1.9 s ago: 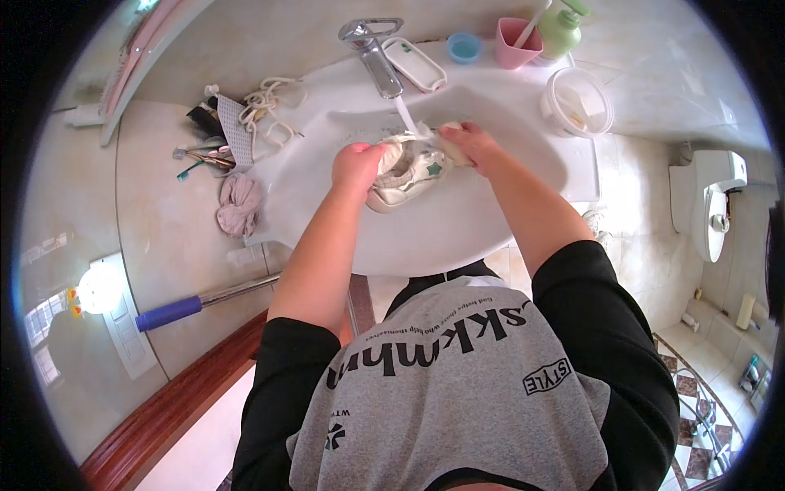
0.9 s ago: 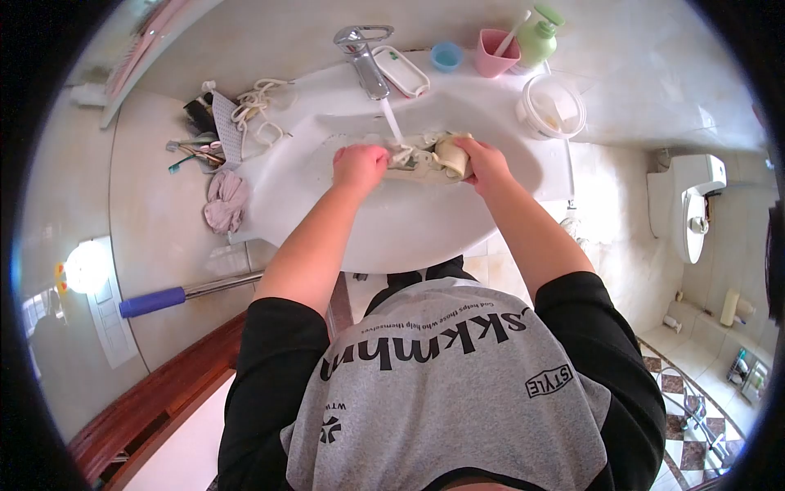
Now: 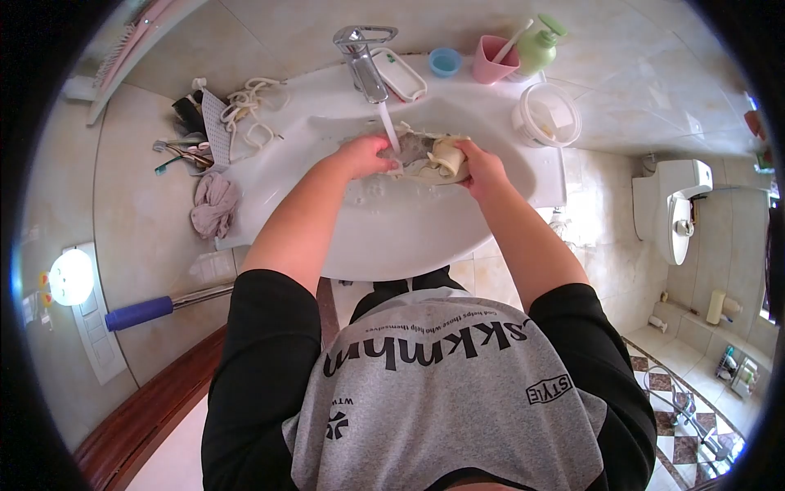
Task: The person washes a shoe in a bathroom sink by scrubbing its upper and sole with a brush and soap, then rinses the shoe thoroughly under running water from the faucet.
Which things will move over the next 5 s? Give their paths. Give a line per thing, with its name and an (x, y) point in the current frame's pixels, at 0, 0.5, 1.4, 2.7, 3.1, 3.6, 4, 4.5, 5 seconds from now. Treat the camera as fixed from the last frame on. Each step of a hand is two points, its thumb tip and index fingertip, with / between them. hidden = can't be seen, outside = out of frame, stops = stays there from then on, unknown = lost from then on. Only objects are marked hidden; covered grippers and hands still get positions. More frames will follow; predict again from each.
cream sneaker with green stars: (418, 160) (417, 155) (382, 158) (444, 165) (476, 155) (458, 155) (450, 153) (426, 170) (374, 154)
left hand: (395, 169)/(397, 149) (394, 171)/(392, 139) (362, 174)/(348, 136) (420, 185)/(402, 151) (455, 179)/(443, 129) (466, 189)/(453, 137) (456, 188)/(457, 147) (398, 178)/(397, 169) (357, 165)/(356, 168)
right hand: (458, 140)/(456, 147) (457, 138)/(458, 140) (424, 139)/(420, 147) (485, 148)/(487, 148) (503, 141)/(529, 133) (446, 148)/(492, 116) (418, 163)/(463, 128) (466, 146)/(469, 152) (424, 134)/(420, 136)

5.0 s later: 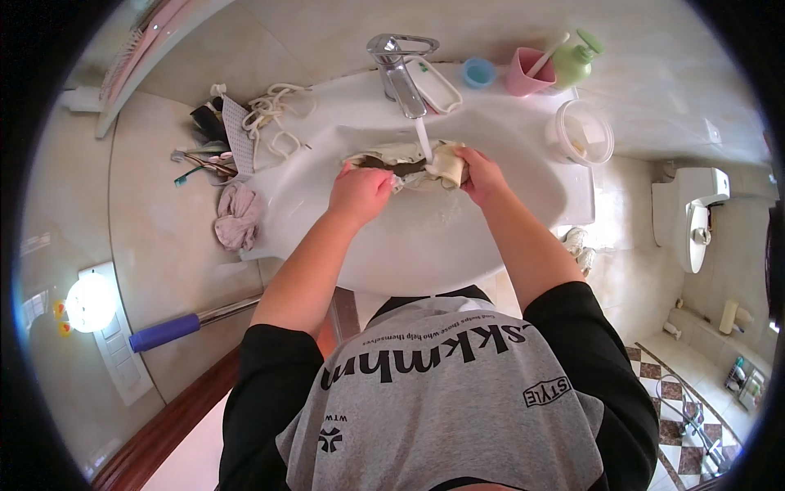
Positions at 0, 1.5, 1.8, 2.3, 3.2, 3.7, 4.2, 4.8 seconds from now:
cream sneaker with green stars: (407, 167) (464, 171) (464, 173) (438, 187) (370, 187) (374, 196) (382, 193) (408, 186)
left hand: (391, 180)/(389, 182) (444, 147)/(436, 141) (427, 159)/(415, 144) (387, 173)/(389, 167) (340, 206)/(321, 180) (355, 245)/(343, 201) (365, 218)/(354, 187) (380, 245)/(361, 187)
right hand: (457, 147)/(453, 148) (513, 164)/(506, 164) (521, 167)/(511, 167) (489, 170)/(477, 170) (430, 55)/(440, 80) (423, 152)/(391, 156) (448, 143)/(416, 141) (438, 153)/(406, 152)

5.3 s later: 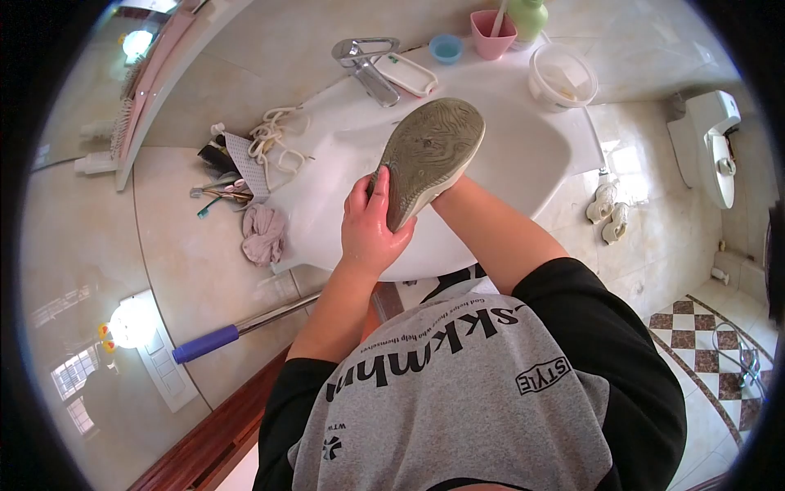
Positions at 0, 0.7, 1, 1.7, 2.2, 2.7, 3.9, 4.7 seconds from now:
cream sneaker with green stars: (424, 158) (372, 160) (395, 138) (398, 137) (384, 167) (380, 162) (395, 143) (397, 140)
left hand: (409, 219)/(383, 168) (398, 196)/(344, 171) (423, 195)/(362, 158) (415, 196)/(362, 155) (379, 219)/(343, 162) (373, 212)/(341, 160) (406, 193)/(357, 156) (411, 188)/(360, 152)
right hand: (438, 121)/(417, 122) (416, 138)/(400, 152) (395, 147)/(378, 154) (428, 125)/(404, 134) (425, 165)/(404, 146) (426, 163)/(410, 134) (419, 125)/(394, 131) (415, 115)/(387, 121)

